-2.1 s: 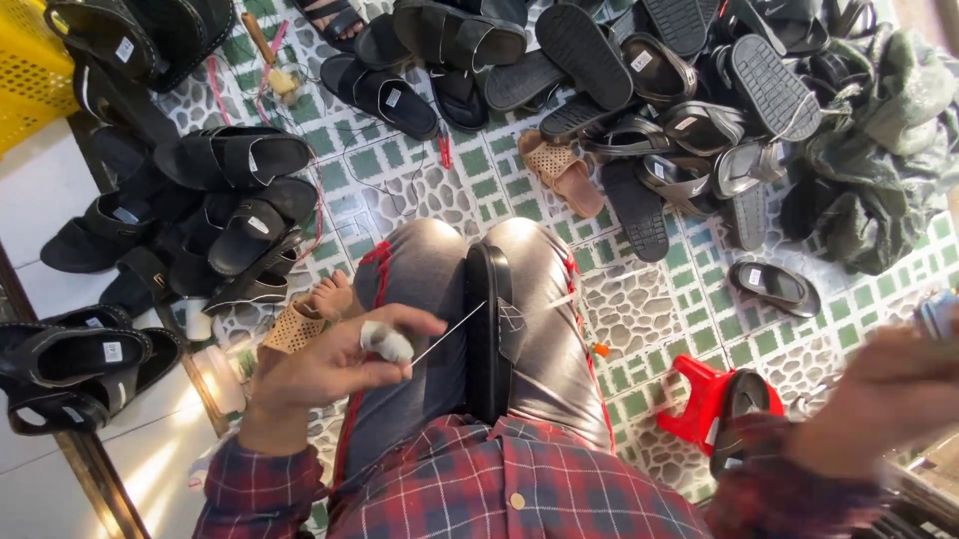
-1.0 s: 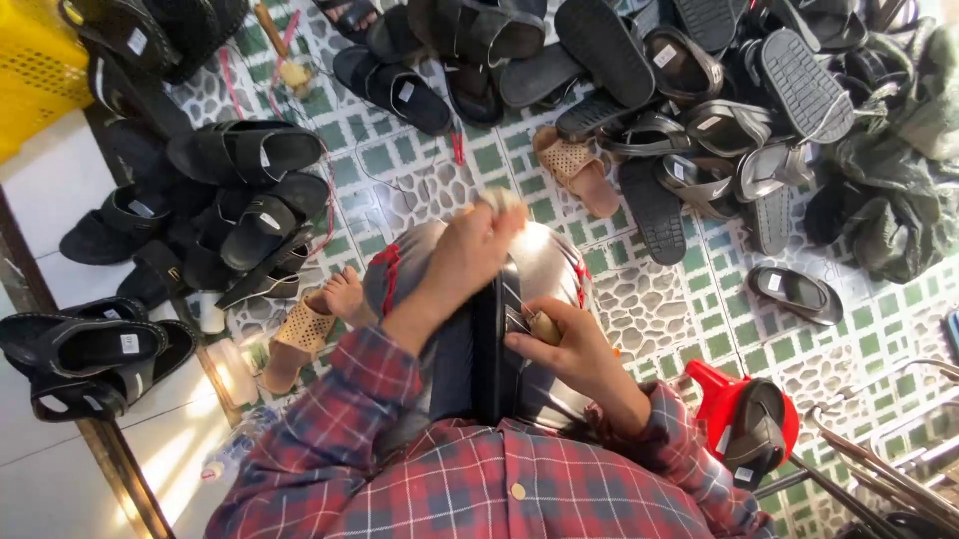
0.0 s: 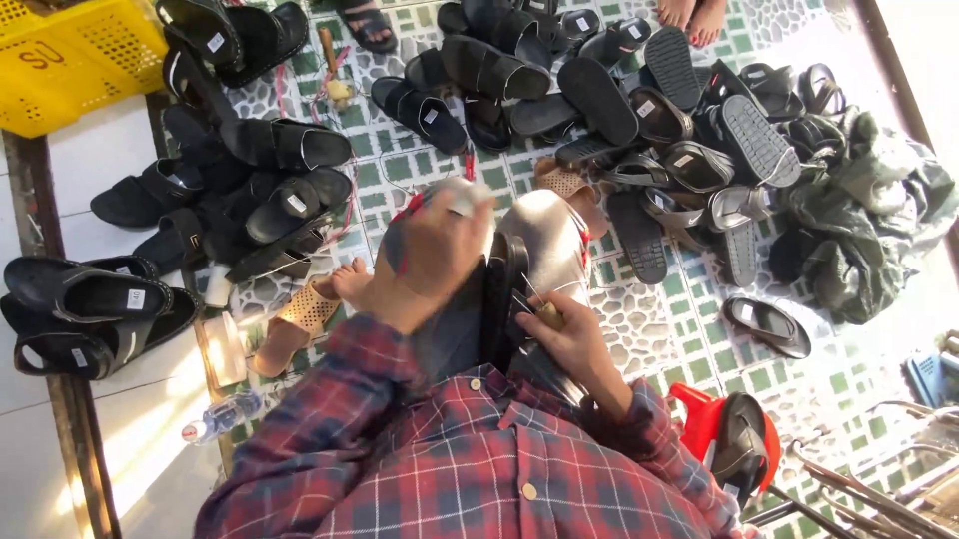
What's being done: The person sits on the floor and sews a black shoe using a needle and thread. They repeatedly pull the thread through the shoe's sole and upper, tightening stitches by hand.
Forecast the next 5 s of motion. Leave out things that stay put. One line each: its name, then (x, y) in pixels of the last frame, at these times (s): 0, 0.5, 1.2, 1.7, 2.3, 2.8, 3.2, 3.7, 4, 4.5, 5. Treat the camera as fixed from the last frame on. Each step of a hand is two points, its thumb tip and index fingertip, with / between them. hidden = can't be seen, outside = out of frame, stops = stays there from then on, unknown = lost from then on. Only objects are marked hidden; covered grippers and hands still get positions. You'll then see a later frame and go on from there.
wooden-handled stitching awl: (545, 311) hidden hidden hidden (505, 314) (541, 354) (536, 316) (553, 330) (551, 326) (548, 318) (544, 295)
white thread: (523, 292) (468, 286) (476, 292) (480, 318) (489, 315) (507, 312) (512, 302) (504, 290) (504, 293) (509, 291) (525, 261)
left hand: (490, 201)/(473, 215) (421, 229)/(414, 215) (506, 348)/(499, 254) (468, 332)/(453, 329) (490, 324)/(480, 323) (468, 273)/(454, 286) (496, 284)/(473, 291) (469, 277)/(453, 277) (455, 290)/(432, 290) (453, 235)/(465, 248) (489, 93)/(494, 108)
right hand: (518, 321)/(527, 311) (550, 333)/(525, 307) (539, 333)/(511, 313) (531, 324)/(513, 310) (544, 331)/(517, 314) (566, 375)/(536, 352) (546, 331)/(535, 313) (541, 338)/(533, 321) (622, 359)/(604, 341) (534, 329)/(534, 302) (514, 306)/(525, 312)

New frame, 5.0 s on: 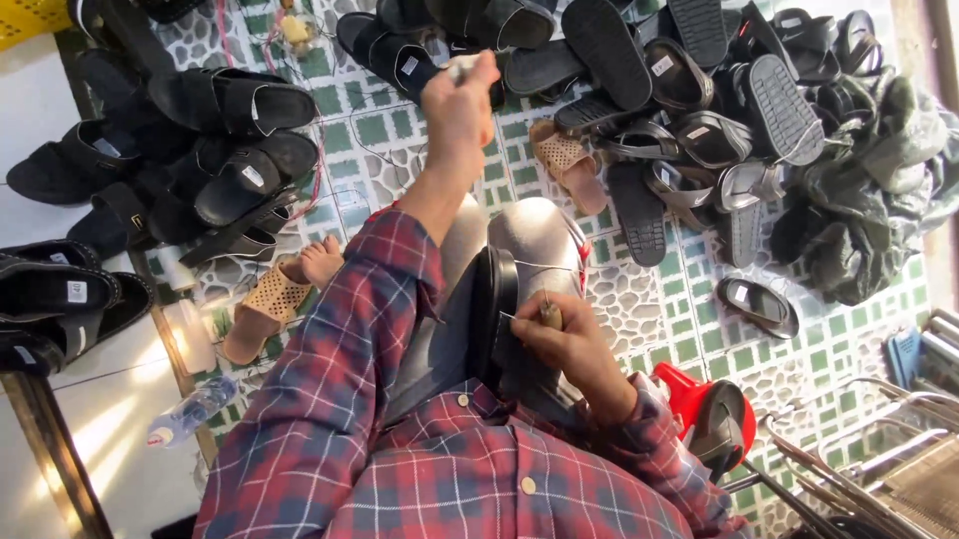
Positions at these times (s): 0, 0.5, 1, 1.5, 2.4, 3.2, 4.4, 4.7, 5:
wooden-handled stitching awl: (545, 313) (515, 312) (525, 309) (523, 315) (521, 327) (526, 325) (523, 315) (522, 313) (516, 305)
white thread: (524, 265) (463, 280) (479, 289) (480, 305) (494, 321) (484, 296) (528, 278) (455, 274) (470, 286)
left hand: (488, 58)/(494, 79) (442, 252)/(428, 189) (502, 334)/(495, 239) (481, 330)/(458, 293) (488, 312)/(463, 313) (432, 265)/(401, 279) (474, 92)/(469, 125) (431, 195)/(406, 191) (489, 328)/(489, 240)
right hand: (512, 324)/(523, 331) (543, 334)/(517, 305) (550, 325)/(511, 306) (532, 335)/(513, 313) (567, 344)/(537, 324) (538, 345)/(520, 320) (567, 274)/(566, 251) (543, 335)/(520, 304) (545, 320)/(511, 298)

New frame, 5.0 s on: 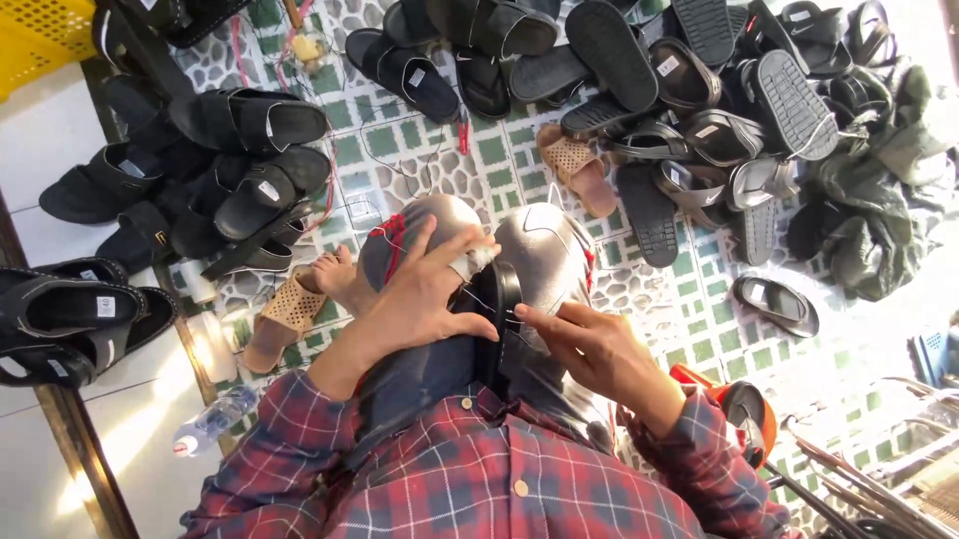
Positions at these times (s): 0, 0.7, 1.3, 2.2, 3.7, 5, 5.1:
black sandal: (501, 325) (499, 314) (502, 318) (501, 317) (497, 301) stops
white thread: (477, 301) (478, 296) (481, 298) (484, 300) hidden (497, 301) (534, 308)
left hand: (497, 342)/(495, 254) (504, 333)/(497, 254) (511, 334)/(501, 253) (508, 337)/(500, 256) (487, 318)/(477, 274) (482, 299)/(474, 288) (484, 291)/(461, 297)
right hand: (552, 335)/(517, 313) (548, 324)/(509, 303) (536, 325)/(511, 306) (550, 324)/(514, 302) (526, 321)/(508, 299) (570, 328)/(544, 308) (601, 340)/(570, 321)

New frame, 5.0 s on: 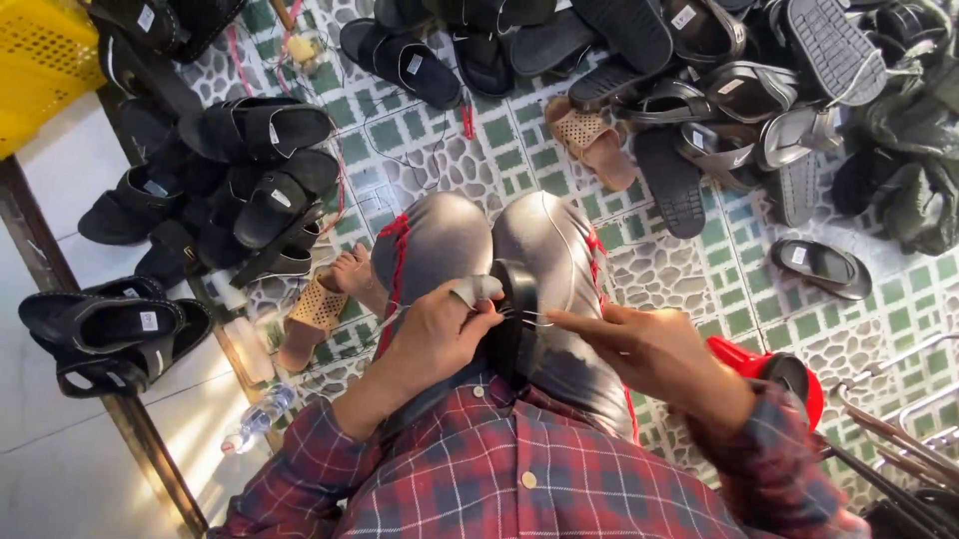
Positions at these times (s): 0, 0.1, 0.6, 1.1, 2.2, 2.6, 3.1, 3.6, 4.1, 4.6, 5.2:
wooden-handled stitching awl: (542, 323) (544, 323) (553, 323) (548, 318) outside (575, 339) (543, 300) hidden hidden hidden (521, 302)
white thread: (517, 316) (556, 321) (515, 302) (528, 302) (519, 293) (524, 312) (457, 267) (493, 282) (495, 296) (495, 300) (504, 307)
left hand: (501, 315)/(491, 304) (502, 306)/(479, 313) (450, 263)/(421, 283) (521, 330)/(488, 344) (461, 325)/(473, 312) (533, 158)/(538, 179) (432, 165)/(401, 179) (527, 325)/(511, 243) (520, 323)/(494, 283) (493, 296)/(487, 309) (503, 323)/(489, 328)
right hand: (596, 340)/(566, 320) (631, 352)/(595, 333) (576, 345)/(556, 319) (558, 337)/(543, 313) outside (545, 354)/(542, 340) (571, 317)/(544, 297) (571, 314)/(529, 294) (545, 315)/(527, 307) (557, 312)/(525, 303) (563, 314)/(527, 302)

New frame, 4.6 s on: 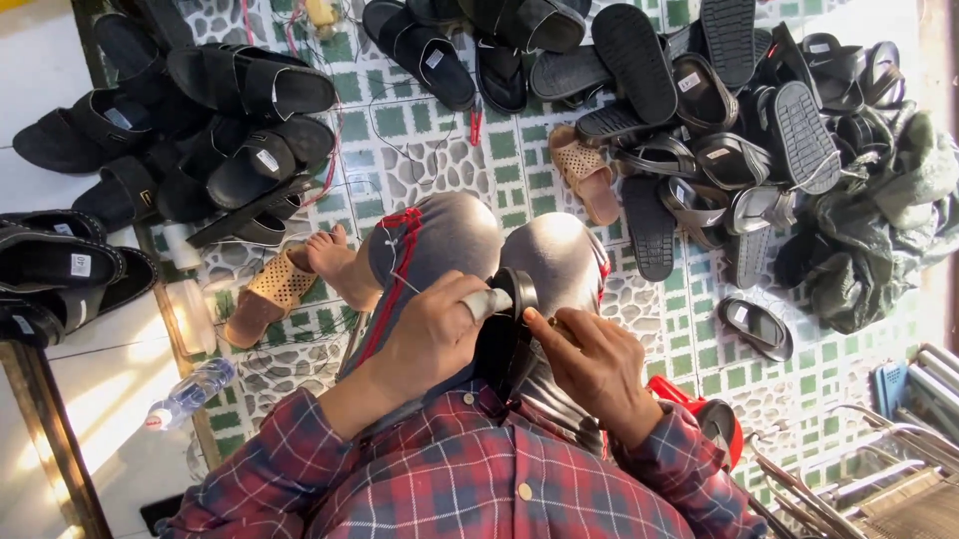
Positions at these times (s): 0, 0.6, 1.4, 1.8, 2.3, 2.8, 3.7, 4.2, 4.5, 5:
black sandal: (506, 329) (506, 337) (489, 332) (489, 332) (489, 332) (489, 332) (515, 338) (512, 345) (516, 347) (531, 348)
wooden-handled stitching awl: hidden (523, 318) (540, 331) (542, 341) (580, 323) (558, 286) hidden hidden hidden hidden
white thread: (499, 311) (505, 320) (510, 312) (515, 316) (556, 317) (472, 264) (497, 300) (515, 314) (506, 317) (549, 332)
left hand: (498, 307)/(489, 319) (500, 335)/(486, 338) (456, 277)/(423, 294) (447, 337)/(434, 333) (509, 228)/(507, 253) (452, 113)/(452, 138) (518, 332)/(519, 271) (503, 356)/(508, 351) (502, 322)/(499, 311) (491, 305)/(460, 318)
right hand: (554, 332)/(526, 319) (561, 335)/(530, 318) (553, 361)/(535, 331) (571, 358)/(551, 342) (575, 356)/(574, 319) (563, 318)/(555, 295) (553, 320)/(540, 317) (550, 330)/(533, 324) (552, 334)/(531, 328) (629, 371)/(593, 346)

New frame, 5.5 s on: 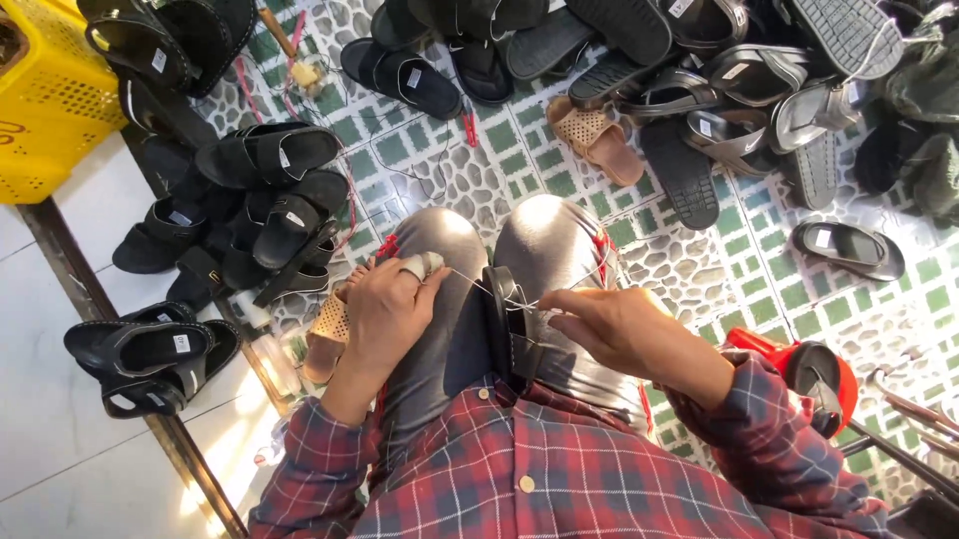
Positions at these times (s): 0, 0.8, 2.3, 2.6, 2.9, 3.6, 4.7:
wooden-handled stitching awl: (539, 311) hidden (503, 287) (502, 291) (500, 291) (495, 294) (563, 258)
white thread: (506, 299) (513, 295) (493, 246) (491, 262) (486, 295) (485, 304) (531, 282)
left hand: (443, 270)/(416, 291) (414, 307)/(395, 261) (495, 327)/(482, 263) (513, 330)/(493, 273) (499, 321)/(471, 274) (481, 321)/(478, 308) (521, 296)/(469, 314)
right hand: (557, 326)/(538, 310) (752, 192)/(739, 164) (539, 293)/(509, 289) (527, 295)/(512, 297) (515, 301)/(508, 296) (530, 303)/(512, 301) (570, 275)/(556, 261)

